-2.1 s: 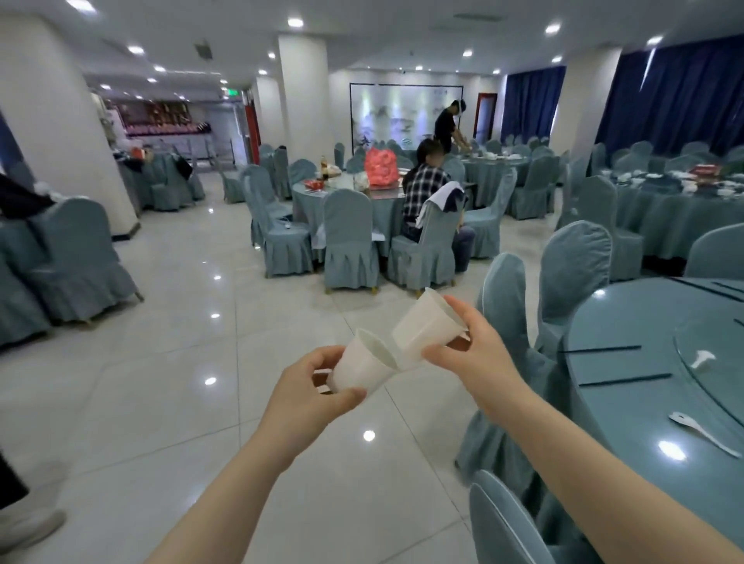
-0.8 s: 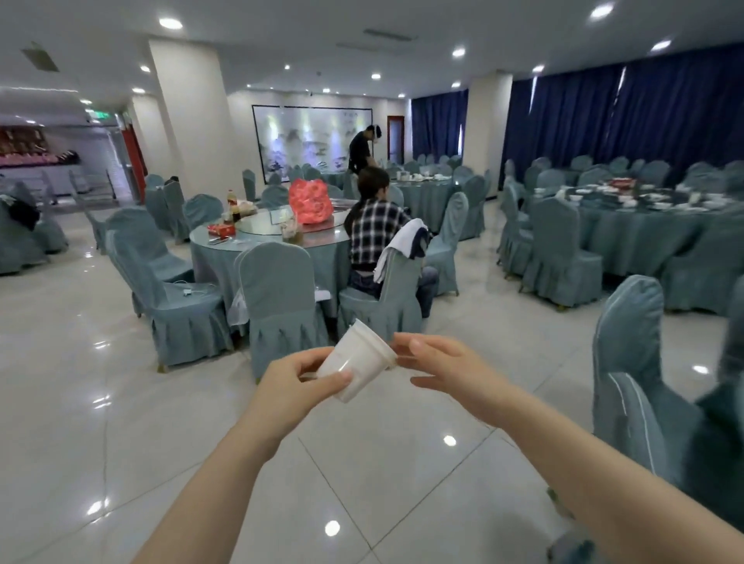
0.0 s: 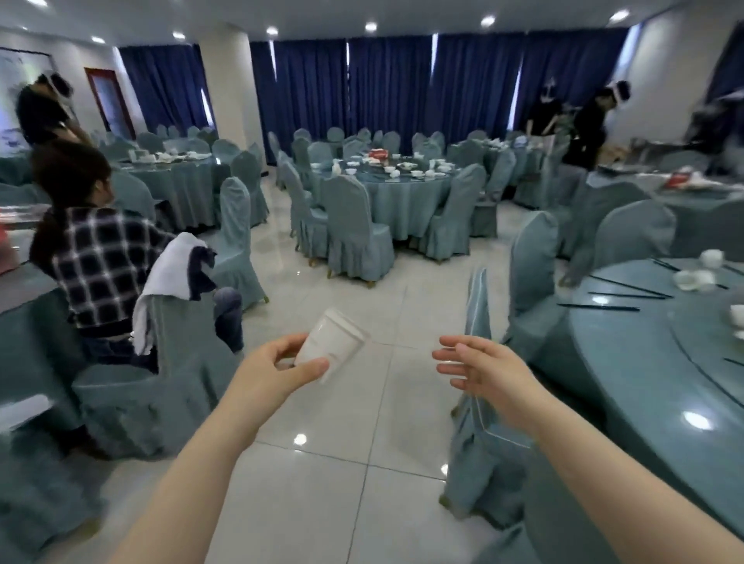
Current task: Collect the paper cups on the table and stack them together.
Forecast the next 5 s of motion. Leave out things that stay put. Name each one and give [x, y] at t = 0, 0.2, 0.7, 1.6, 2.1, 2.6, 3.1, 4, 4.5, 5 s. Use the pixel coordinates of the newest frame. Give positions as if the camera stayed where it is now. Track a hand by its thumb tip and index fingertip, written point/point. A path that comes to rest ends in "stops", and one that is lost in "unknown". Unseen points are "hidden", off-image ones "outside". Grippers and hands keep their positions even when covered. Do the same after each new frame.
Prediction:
stack of white paper cups: [329, 345] [400, 293] [484, 239] [459, 194] [505, 176] [562, 175] [613, 199] [665, 231] [675, 241] [655, 225]
white paper cup: hidden hidden [704, 286] [704, 286] [704, 286] [704, 286] [704, 286] [682, 241] hidden hidden
white paper cup: hidden hidden [725, 285] [725, 285] [725, 285] [725, 285] [725, 285] [725, 285] [725, 285] [698, 276]
left hand: [326, 360]/[319, 335] [395, 304]/[393, 287] [477, 244]/[478, 234] [456, 197]/[456, 190] [502, 180]/[502, 174] [557, 177]/[561, 173] [608, 199]/[611, 198] [657, 236]/[669, 227] [664, 241]/[675, 240] [647, 228]/[654, 222]
right hand: [454, 346]/[440, 342] [518, 325]/[505, 320] [568, 275]/[560, 272] [503, 229]/[502, 228] [543, 218]/[544, 217] [588, 224]/[594, 223] [662, 261]/[667, 259] [685, 237]/[695, 237] [690, 244]/[695, 244] [691, 276]/[706, 274]

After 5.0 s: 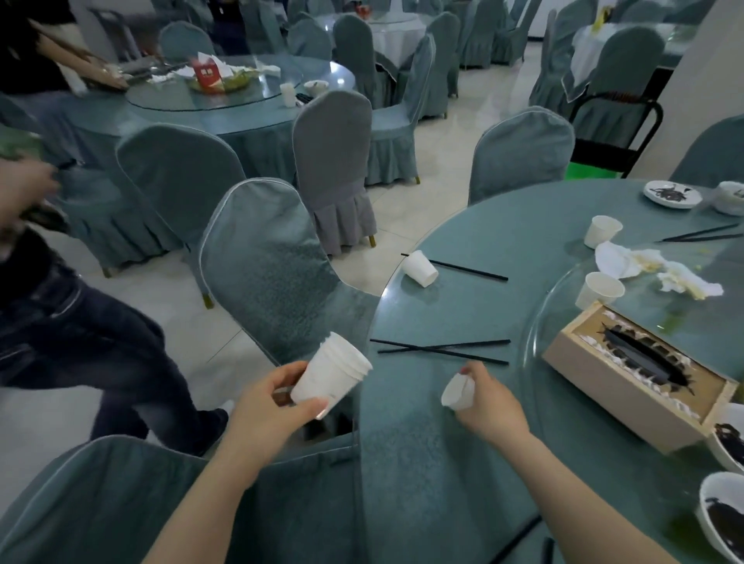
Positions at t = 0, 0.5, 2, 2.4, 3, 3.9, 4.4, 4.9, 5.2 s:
stack of white paper cups: [330, 374] [134, 416] outside outside [132, 132] [301, 140] [290, 116] [305, 100] [347, 99]
white paper cup: [460, 392] [206, 336] hidden hidden hidden hidden hidden hidden hidden
white paper cup: [420, 269] [420, 269] [420, 269] [420, 269] [420, 269] [408, 270] [337, 159] [319, 101] hidden
left hand: [325, 402]/[315, 361] [143, 458]/[111, 409] outside outside [124, 148]/[133, 125] [292, 152]/[302, 134] [279, 129]/[291, 109] [295, 110]/[312, 91] [335, 108]/[356, 93]
right hand: [458, 407]/[463, 374] [197, 367]/[210, 307] outside [30, 258]/[30, 247] [236, 244]/[240, 234] [397, 271]/[413, 248] [319, 152]/[344, 135] [299, 87]/[323, 82] [356, 87]/[357, 92]

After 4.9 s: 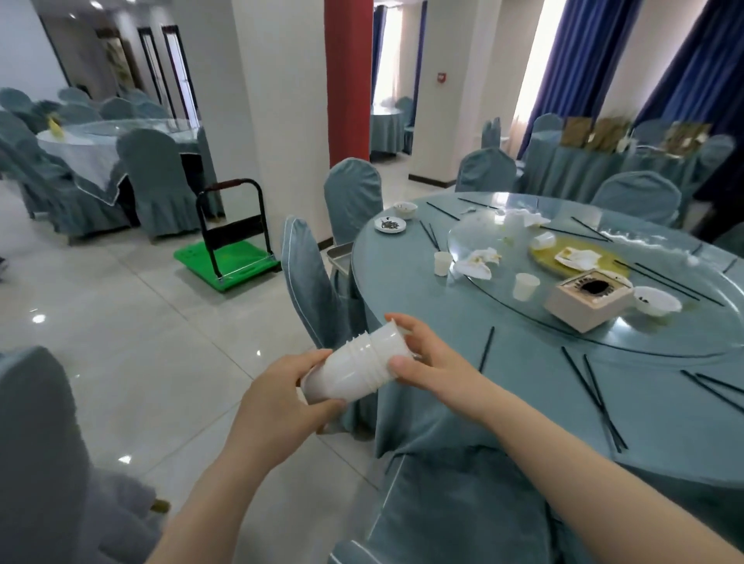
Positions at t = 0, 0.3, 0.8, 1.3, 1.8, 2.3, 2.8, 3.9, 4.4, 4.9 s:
stack of white paper cups: [346, 372] [372, 314] [396, 263] [374, 216] [378, 201] [415, 203] [420, 205] [436, 211] [470, 222] [463, 228]
white paper cup: [525, 287] [525, 287] [525, 287] [525, 287] [525, 287] [508, 273] [491, 259] hidden hidden hidden
white paper cup: [443, 263] [443, 263] [443, 263] [443, 263] [443, 263] [443, 263] [443, 263] [468, 221] hidden hidden
round glass turntable: [593, 273] [593, 273] [593, 273] [593, 273] [593, 273] [593, 273] [593, 273] [593, 273] [593, 273] [559, 282]
left hand: [342, 405]/[338, 351] [370, 338]/[363, 298] [391, 280]/[389, 256] [368, 225]/[367, 212] [375, 211]/[373, 202] [414, 208]/[411, 202] [419, 212]/[416, 207] [426, 221]/[433, 208] [459, 225]/[470, 218] [453, 231]/[458, 223]
right hand: [385, 356]/[384, 316] [400, 288]/[379, 296] [443, 277]/[439, 278] [447, 253]/[446, 245] [473, 251]/[474, 244] [507, 277]/[527, 267] [483, 258]/[497, 248] [465, 219]/[484, 213] [486, 211]/[493, 222] [506, 295]/[529, 302]

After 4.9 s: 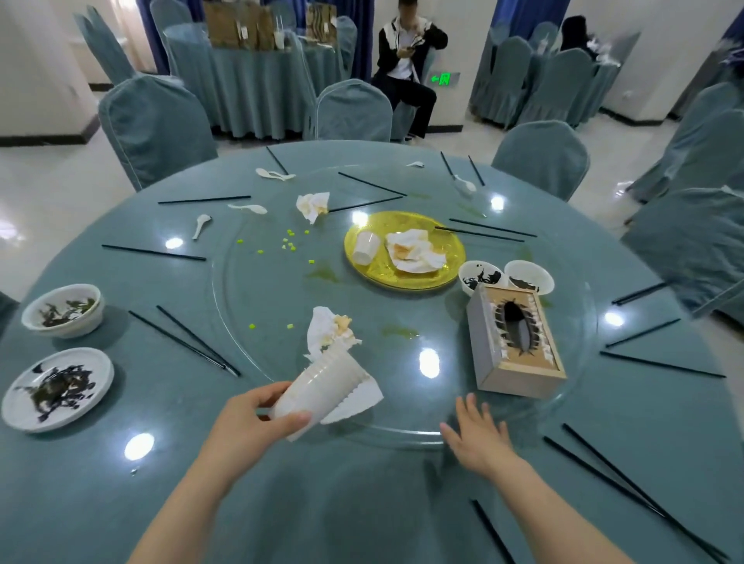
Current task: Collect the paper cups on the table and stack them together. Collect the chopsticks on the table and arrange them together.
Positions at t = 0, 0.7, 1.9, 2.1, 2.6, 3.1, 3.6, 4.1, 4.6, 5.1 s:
stack of white paper cups: [321, 391] [343, 384] [296, 335] [288, 339] [237, 359] [100, 457] outside [21, 426] stops
round glass turntable: [401, 285] [398, 284] [381, 285] stops
wooden tissue box: [514, 340] [466, 353] [259, 245] stops
white bowl with dark scraps: [528, 278] [528, 278] [437, 293] [411, 297] [378, 275] [237, 393] [179, 359] [87, 292] [58, 296] [51, 305]
left hand: [308, 416]/[303, 387] [329, 409]/[323, 383] [284, 360]/[282, 349] [277, 364]/[278, 353] [230, 386]/[235, 384] [113, 485]/[102, 477] [56, 485]/[14, 480] [74, 438]/[25, 442] [83, 443]/[20, 450] [77, 445]/[21, 449]
right hand: [442, 421]/[462, 396] [468, 376]/[462, 362] [453, 304]/[447, 316] [428, 302]/[428, 316] [394, 294]/[392, 294] [265, 390]/[268, 395] [198, 364]/[204, 368] [108, 297]/[119, 301] [88, 301]/[92, 304] [156, 390]/[151, 392]

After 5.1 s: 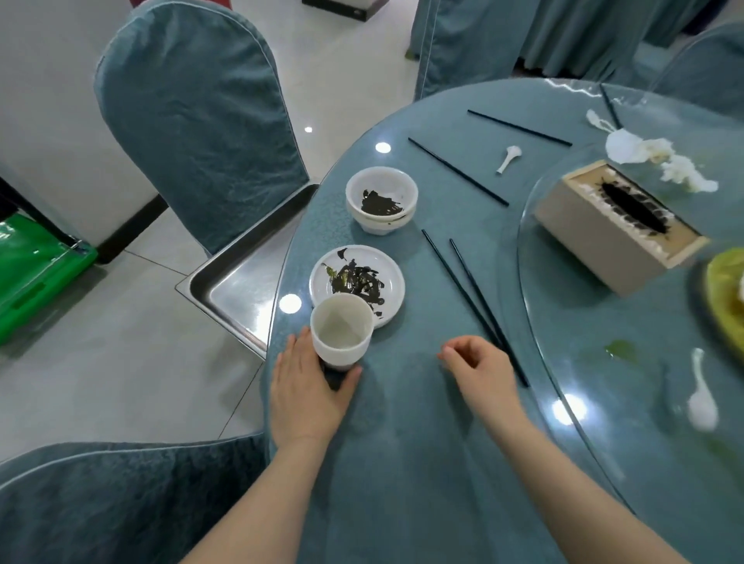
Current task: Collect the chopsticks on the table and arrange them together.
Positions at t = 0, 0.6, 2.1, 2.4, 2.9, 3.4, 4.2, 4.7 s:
bunch of black chopsticks: [474, 300] [473, 315] outside outside outside outside outside hidden
left hand: [359, 365]/[312, 333] [346, 402]/[306, 336] outside outside outside outside/[740, 560] outside outside
right hand: [443, 353]/[441, 355] [496, 374]/[499, 366] outside outside outside outside outside unknown

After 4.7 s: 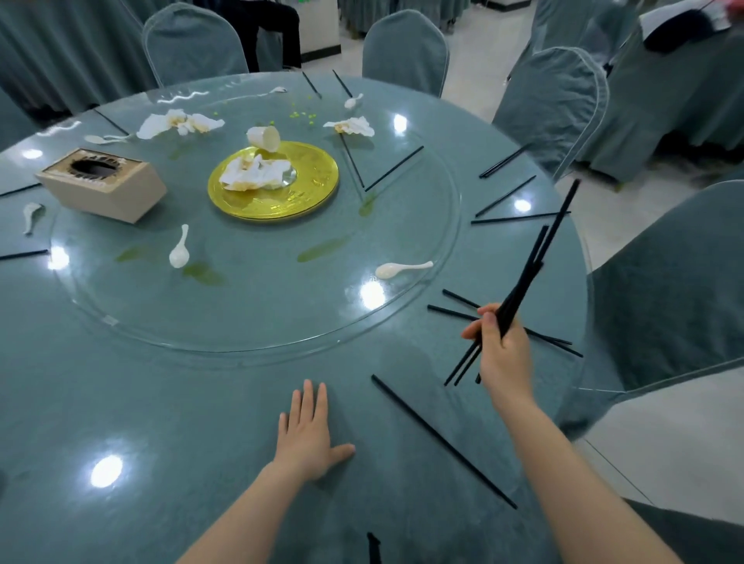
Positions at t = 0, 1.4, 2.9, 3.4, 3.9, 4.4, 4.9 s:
bunch of black chopsticks: [514, 297] [509, 315] outside outside outside outside outside
left hand: [354, 443]/[316, 381] [355, 447]/[322, 374] [470, 147]/[504, 157] outside outside outside outside
right hand: [488, 313]/[479, 314] [527, 335]/[536, 339] outside outside outside outside outside

